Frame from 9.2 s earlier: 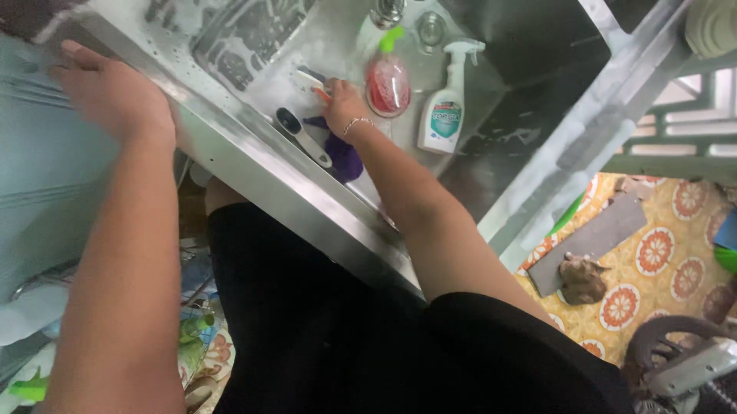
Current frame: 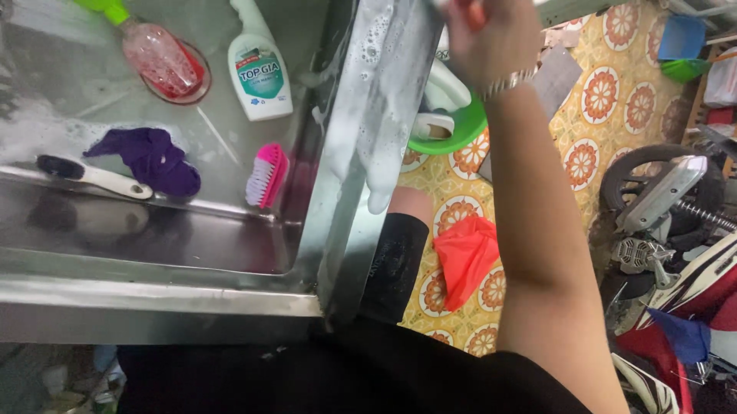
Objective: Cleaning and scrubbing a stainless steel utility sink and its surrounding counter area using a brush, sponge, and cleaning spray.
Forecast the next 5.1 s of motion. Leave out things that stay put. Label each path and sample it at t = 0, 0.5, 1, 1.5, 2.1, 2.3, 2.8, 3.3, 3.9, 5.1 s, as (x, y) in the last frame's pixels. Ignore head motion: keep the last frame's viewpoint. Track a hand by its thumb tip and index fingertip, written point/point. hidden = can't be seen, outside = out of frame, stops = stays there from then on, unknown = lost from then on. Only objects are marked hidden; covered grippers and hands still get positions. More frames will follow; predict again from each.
orange and white handled brush: (472, 14) (436, 15) (244, 130) (211, 135) stops
purple cloth: (150, 159) (150, 159) (150, 159) (150, 159) (71, 7) outside (29, 25) (98, 158) (82, 298) outside
right hand: (448, 18)/(461, 16) (437, 24)/(447, 23) (244, 116)/(247, 97) (148, 87)/(138, 58) outside outside outside (165, 64)/(199, 60) (192, 23)/(211, 66) outside

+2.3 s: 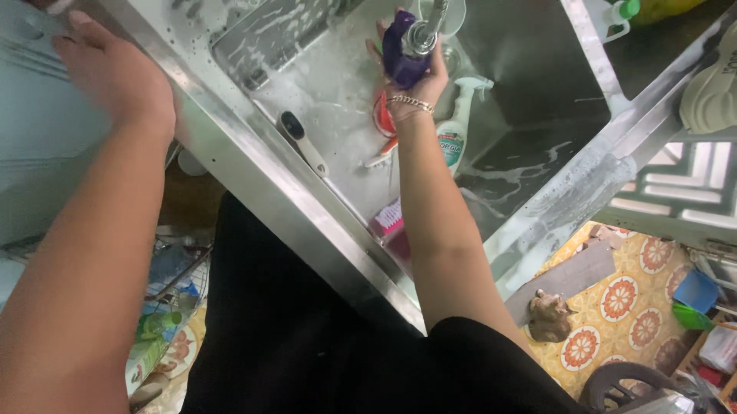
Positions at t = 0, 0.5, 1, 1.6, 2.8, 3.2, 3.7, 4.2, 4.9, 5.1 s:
purple cloth: (402, 52) (397, 65) (410, 153) (518, 235) (702, 198) (672, 226) (584, 169) (579, 232) (500, 328) (485, 311)
left hand: (83, 24)/(90, 19) (76, 9)/(87, 13) (89, 2)/(101, 10) (432, 195)/(431, 165) (623, 126)/(619, 118) (555, 183)/(544, 187) (533, 150)/(554, 121) (503, 220)/(529, 187) (431, 267)/(456, 255) (390, 251)/(402, 243)
right hand: (439, 38)/(411, 15) (404, 42)/(405, 34) (420, 116)/(428, 123) (518, 127)/(488, 145) (686, 219)/(662, 217) (567, 232)/(564, 226) (535, 152)/(568, 137) (498, 225)/(536, 210) (424, 256)/(460, 240) (388, 236)/(407, 212)

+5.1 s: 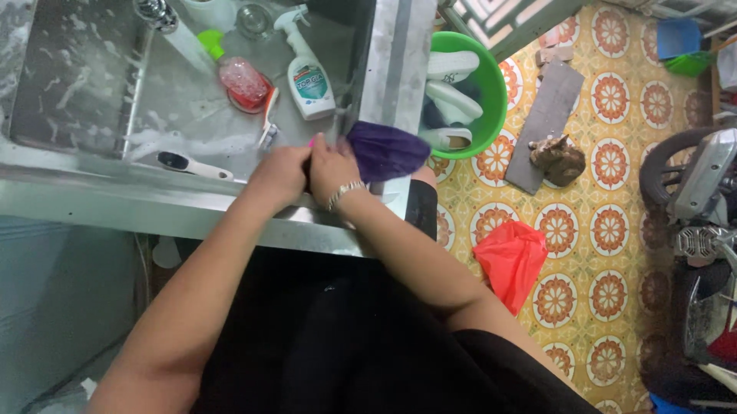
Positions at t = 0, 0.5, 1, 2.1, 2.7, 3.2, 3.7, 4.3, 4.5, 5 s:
purple cloth: (380, 152) (243, 100) (228, 65) (232, 60) (206, 35) (234, 47) (210, 58) (178, 99) (182, 95) (138, 99)
chrome faucet sprayer with flexible hose: (154, 12) (154, 12) (154, 12) (154, 12) (154, 12) (154, 12) (154, 12) (167, 4) outside outside
left hand: (310, 173)/(318, 161) (211, 64)/(208, 59) (183, 28)/(215, 36) (179, 25)/(208, 31) (160, 32)/(197, 35) (177, 31)/(213, 39) (123, 17)/(125, 32) (181, 77)/(175, 84) (181, 71)/(170, 73) (127, 35)/(158, 32)
right hand: (314, 167)/(318, 138) (249, 74)/(247, 84) (227, 25)/(217, 28) (219, 34)/(199, 37) (232, 41)/(232, 46) (237, 17)/(236, 41) (221, 64)/(210, 53) outside/(175, 13) outside outside

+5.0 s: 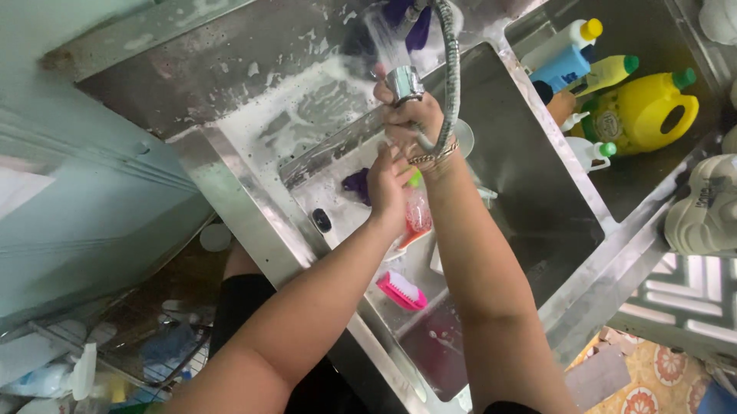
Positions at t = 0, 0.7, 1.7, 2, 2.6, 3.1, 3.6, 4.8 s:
chrome faucet sprayer with flexible hose: (404, 85) (372, 83) (354, 80) (345, 77) (332, 74) (321, 70) (310, 72) (305, 76)
left hand: (388, 149)/(396, 149) (353, 123)/(393, 103) (344, 126)/(377, 99) (338, 123)/(369, 97) (324, 122)/(358, 93) (306, 123)/(343, 88) (305, 129)/(338, 86) (305, 133)/(329, 92)
right hand: (399, 118)/(378, 72) (366, 117)/(344, 70) (350, 117)/(315, 66) (344, 118)/(315, 74) (332, 115)/(300, 70) (319, 114)/(286, 68) (314, 115)/(275, 71) (312, 113)/(264, 73)

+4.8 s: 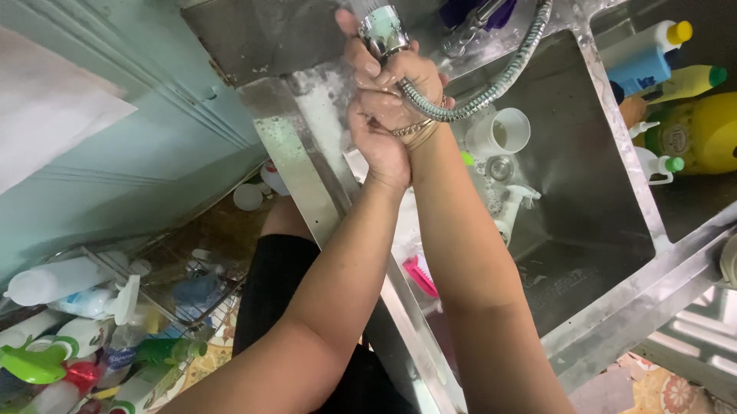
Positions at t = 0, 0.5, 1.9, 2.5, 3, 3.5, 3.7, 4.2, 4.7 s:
chrome faucet sprayer with flexible hose: (383, 32) (383, 30) (478, 161) (494, 162) (485, 149) (491, 157) (490, 153) (497, 151) (508, 163)
left hand: (372, 94)/(404, 54) (376, 95)/(410, 57) (447, 122)/(457, 121) (476, 130)/(487, 121) (513, 130)/(509, 121) (532, 145)/(529, 131) (534, 144)/(532, 135) (535, 141)/(532, 136) (548, 173)/(536, 152)
right hand: (387, 73)/(344, 21) (391, 71)/(341, 16) (494, 156)/(477, 147) (515, 146)/(475, 166) (449, 121)/(437, 125) (408, 93)/(435, 73) (360, 87)/(412, 40) (375, 143)/(369, 112) (476, 150)/(464, 144)

